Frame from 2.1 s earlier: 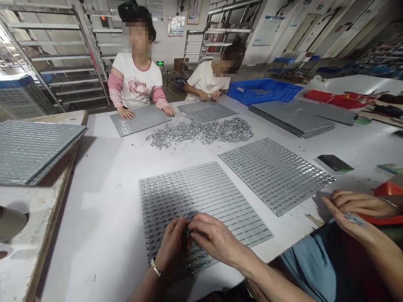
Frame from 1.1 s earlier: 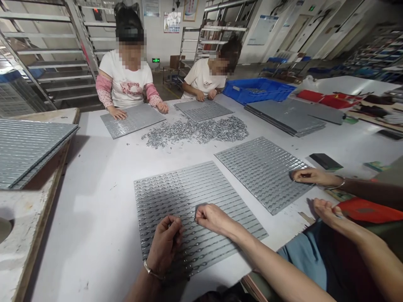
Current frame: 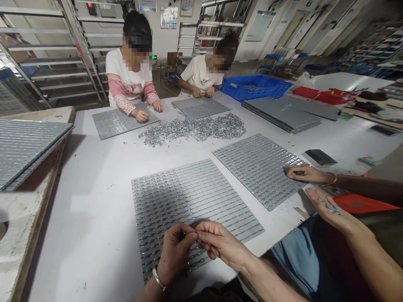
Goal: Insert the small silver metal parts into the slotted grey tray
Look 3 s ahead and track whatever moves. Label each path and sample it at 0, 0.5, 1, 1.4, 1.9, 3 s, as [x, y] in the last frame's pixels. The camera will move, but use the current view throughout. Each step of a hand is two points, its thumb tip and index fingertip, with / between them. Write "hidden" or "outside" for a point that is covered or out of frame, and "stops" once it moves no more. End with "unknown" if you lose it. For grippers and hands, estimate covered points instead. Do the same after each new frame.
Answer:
handful of small silver metal parts: [182, 236] [171, 224] [174, 227] [182, 234] [174, 229] [184, 235]
left hand: [198, 232]/[194, 237] [181, 220]/[177, 219] [187, 224]/[184, 224] [198, 235]/[190, 238] [177, 217]/[177, 216] [191, 226]/[191, 231]
right hand: [194, 230]/[199, 236] [197, 219]/[198, 226] [197, 218]/[198, 220] [195, 231]/[196, 239] [205, 220]/[205, 222] [202, 226]/[207, 235]

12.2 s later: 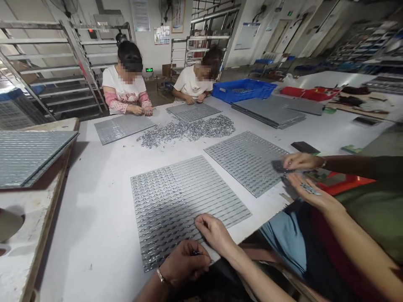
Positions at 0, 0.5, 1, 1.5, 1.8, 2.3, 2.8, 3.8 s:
handful of small silver metal parts: [196, 253] [180, 238] [180, 235] [174, 228] [182, 231] [182, 235] [179, 233] [184, 240]
left hand: [212, 258]/[207, 261] [194, 237]/[189, 244] [183, 223]/[187, 227] [181, 220]/[180, 226] [187, 227]/[187, 226] [192, 234]/[189, 238] [180, 221]/[184, 221] [197, 238]/[191, 242]
right hand: [198, 221]/[198, 228] [194, 222]/[196, 222] [203, 221]/[207, 232] [198, 223]/[199, 230] [198, 222]/[198, 221] [196, 235]/[193, 237] [202, 230]/[206, 240] [200, 236]/[202, 245]

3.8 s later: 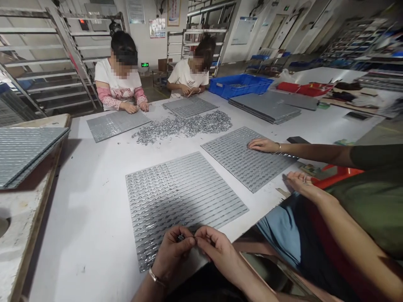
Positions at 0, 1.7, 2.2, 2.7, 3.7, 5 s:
handful of small silver metal parts: [181, 238] hidden [149, 176] [149, 170] [156, 169] [155, 173]
right hand: [196, 234]/[199, 243] [192, 227]/[190, 237] [180, 167]/[182, 171] [169, 163]/[168, 166] [172, 163]/[171, 166] [171, 167]/[171, 170]

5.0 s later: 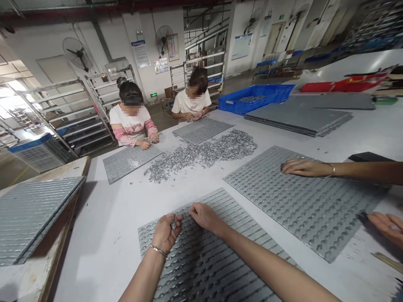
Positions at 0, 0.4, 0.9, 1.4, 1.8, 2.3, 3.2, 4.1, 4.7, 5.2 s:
handful of small silver metal parts: [174, 224] [175, 225] [186, 231] [184, 234] [178, 233] [176, 233] [179, 231] [182, 236] [166, 238] [166, 240]
left hand: [176, 214]/[173, 216] [177, 215]/[179, 215] [186, 212]/[190, 224] [195, 226]/[190, 231] [184, 224]/[181, 222] [183, 220]/[179, 224] [183, 219]/[179, 223] [188, 221]/[185, 226] [171, 224]/[168, 224] [170, 227]/[168, 226]
right hand: [192, 211]/[192, 216] [191, 209]/[189, 210] [193, 226]/[192, 230] [194, 224]/[196, 228] [198, 214]/[198, 219] [198, 215]/[196, 219] [196, 219]/[197, 224] [197, 218]/[201, 225] [199, 233]/[198, 237] [204, 221]/[205, 227]

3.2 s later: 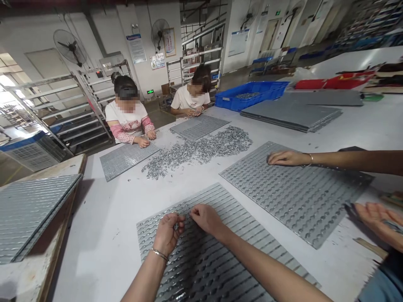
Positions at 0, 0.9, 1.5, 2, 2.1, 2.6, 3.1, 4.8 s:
handful of small silver metal parts: [176, 226] [179, 230] [164, 232] [164, 234] [164, 234] [169, 235] [175, 237] [198, 252]
left hand: [180, 214]/[176, 217] [185, 216]/[182, 221] [168, 219]/[166, 219] [167, 222]/[166, 221] [169, 221]/[167, 220] [173, 220]/[170, 223] [180, 222]/[176, 227] [193, 230]/[205, 245]
right hand: [193, 214]/[193, 219] [193, 212]/[197, 219] [196, 227]/[195, 230] [201, 215]/[202, 220] [202, 214]/[202, 219] [195, 217]/[197, 221] [194, 216]/[195, 219] [202, 256]/[202, 267]

